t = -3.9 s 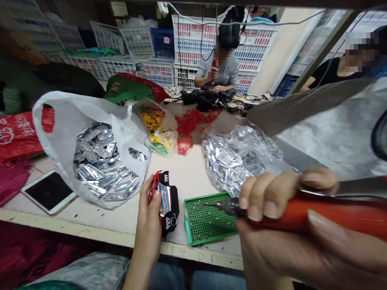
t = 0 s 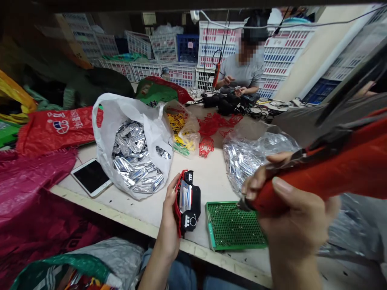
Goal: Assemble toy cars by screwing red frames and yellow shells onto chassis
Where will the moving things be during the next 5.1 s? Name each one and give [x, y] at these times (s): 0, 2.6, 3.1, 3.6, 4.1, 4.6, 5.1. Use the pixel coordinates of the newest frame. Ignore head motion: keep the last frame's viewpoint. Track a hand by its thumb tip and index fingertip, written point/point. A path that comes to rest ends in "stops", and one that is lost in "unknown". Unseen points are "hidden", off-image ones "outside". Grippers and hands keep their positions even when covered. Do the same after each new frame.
red and black toy car chassis: [187, 203] [215, 159] [215, 158] [220, 161] [225, 165] [224, 166] [221, 163]
orange electric screwdriver: [327, 171] [355, 138] stops
silver side panel: hidden hidden hidden [363, 228] [243, 165] [241, 164] [237, 163]
left hand: [173, 187]/[180, 174] [224, 158]/[215, 149] [224, 159]/[216, 147] unknown
right hand: [273, 182]/[271, 160] [264, 174]/[268, 170] unknown

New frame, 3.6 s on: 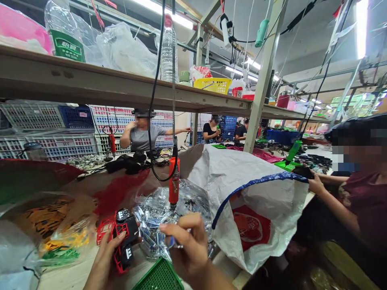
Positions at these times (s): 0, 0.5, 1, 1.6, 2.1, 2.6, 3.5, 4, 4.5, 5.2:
red and black toy car chassis: [120, 238] [125, 240] [125, 241] [119, 240] [120, 234] [122, 234] [125, 241] [127, 245] [130, 246] [133, 244]
orange electric screwdriver: [174, 181] [174, 181] [174, 181] [174, 181] [174, 181] [174, 181] [174, 181] [176, 220] [179, 227] [185, 208]
silver side panel: [171, 240] [131, 232] [128, 233] [127, 233] [135, 224] [135, 226] [130, 239] [127, 245] [132, 244] [134, 242]
right hand: [166, 232]/[156, 220] [140, 233]/[125, 230] [136, 241]/[121, 228] [129, 246]/[119, 229] [135, 232]/[134, 219] [136, 235]/[128, 218] [183, 186]/[177, 186] [164, 238]/[166, 229] [166, 249]/[170, 238] [172, 215]/[177, 205]

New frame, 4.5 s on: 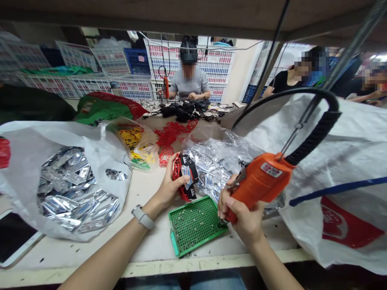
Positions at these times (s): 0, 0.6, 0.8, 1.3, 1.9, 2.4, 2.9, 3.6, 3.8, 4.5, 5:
red and black toy car chassis: [185, 176] [187, 176] [186, 176] [186, 176] [186, 177] [180, 171] [185, 174] [185, 174] [185, 175] [181, 173] [219, 274]
orange electric screwdriver: [257, 185] [314, 169] [272, 143] [258, 140] [268, 143] [264, 175] [261, 185] [265, 188] [265, 189] [279, 182] [275, 190]
silver side panel: [187, 176] [188, 175] [186, 174] [187, 174] [187, 174] [182, 169] [187, 174] [187, 173] [188, 174] [187, 174] hidden
left hand: [189, 176]/[180, 154] [190, 174]/[179, 158] [189, 173]/[178, 158] [189, 173]/[178, 158] [189, 171]/[178, 157] [184, 169]/[172, 152] [189, 173]/[177, 155] [189, 172]/[177, 156] [190, 173]/[178, 156] [189, 174]/[174, 149] [195, 268]/[213, 223]
right hand: [224, 196]/[227, 187] [247, 169]/[259, 159] [225, 148]/[234, 141] [216, 150]/[222, 142] [215, 156]/[221, 149] [231, 186]/[233, 178] [229, 201]/[229, 192] [232, 202]/[233, 193] [232, 203]/[232, 193] [240, 195]/[243, 185] [271, 196]/[266, 177]

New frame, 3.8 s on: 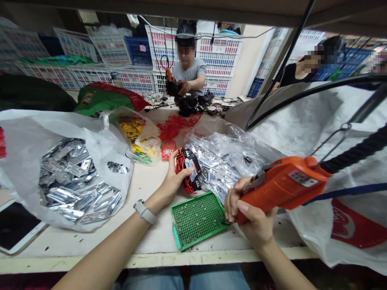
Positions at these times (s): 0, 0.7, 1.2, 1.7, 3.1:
red and black toy car chassis: [188, 169] [185, 168] [222, 268] [219, 265] [171, 253]
orange electric screwdriver: [279, 187] [299, 180] [306, 188] [320, 201] hidden
silver side panel: [190, 168] [190, 168] hidden hidden [178, 250]
left hand: [193, 167]/[181, 151] [193, 168]/[177, 143] [197, 262]/[216, 219] [195, 289]/[215, 223] [176, 235]/[161, 200]
right hand: [238, 200]/[239, 190] [248, 192]/[251, 182] [289, 195]/[282, 174] [298, 209]/[287, 183] unknown

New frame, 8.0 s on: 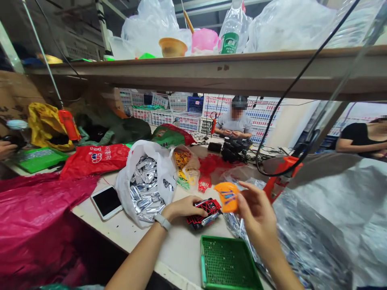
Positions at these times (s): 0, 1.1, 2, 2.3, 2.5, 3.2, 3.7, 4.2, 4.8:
red and black toy car chassis: [204, 213] [201, 200] [206, 209] [209, 213] [207, 214] [207, 213] [207, 213] [207, 212] [185, 268]
orange electric screwdriver: [279, 180] [279, 180] [279, 180] [279, 180] [279, 180] [279, 180] [279, 180] [279, 180] [288, 184]
yellow car shell with blue stripes: [228, 197] [227, 198] [227, 198] [221, 200] [219, 203] [216, 200] [216, 197] [216, 197] [191, 232]
left hand: [207, 215]/[210, 210] [200, 194]/[200, 188] [214, 212]/[214, 188] [215, 217]/[217, 191] [214, 218]/[215, 191] [216, 199]/[213, 195] [215, 198]/[212, 193] [215, 197]/[213, 193] [191, 232]/[186, 227]
right hand: [232, 195]/[232, 186] [232, 195]/[228, 191] [234, 195]/[229, 188] [227, 198]/[221, 192] [226, 198]/[220, 192] [221, 199]/[221, 190] [217, 202]/[214, 194] [215, 202]/[215, 193] [295, 188]/[278, 190]

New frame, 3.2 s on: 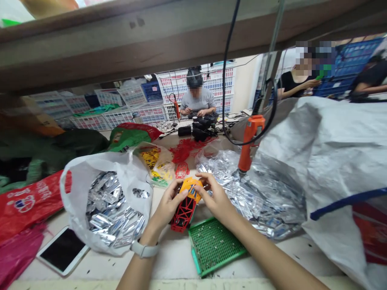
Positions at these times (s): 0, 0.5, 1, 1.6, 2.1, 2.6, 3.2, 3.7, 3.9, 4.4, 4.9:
red and black toy car chassis: [186, 206] [185, 206] [185, 205] [174, 279] outside outside hidden hidden hidden outside outside
orange electric screwdriver: [250, 143] [250, 143] [250, 143] [247, 145] [270, 193] [274, 201] [282, 193] [270, 204] [270, 204] [265, 211] [257, 211]
yellow car shell with blue stripes: [192, 188] [191, 186] [190, 185] [173, 236] [173, 254] [182, 266] hidden hidden hidden [222, 285] [220, 283]
left hand: [190, 189]/[189, 184] [187, 189]/[187, 182] [188, 187]/[188, 182] [169, 240]/[169, 231] [171, 255]/[171, 250] [177, 262]/[165, 245] unknown
right hand: [195, 185]/[194, 176] [191, 191]/[188, 183] [190, 191]/[189, 181] [254, 149]/[242, 154] [235, 209]/[237, 199] [241, 219]/[241, 209] [251, 207]/[253, 196] [253, 200]/[253, 195] [253, 201]/[252, 194] [253, 200]/[249, 195] [238, 211]/[242, 201]

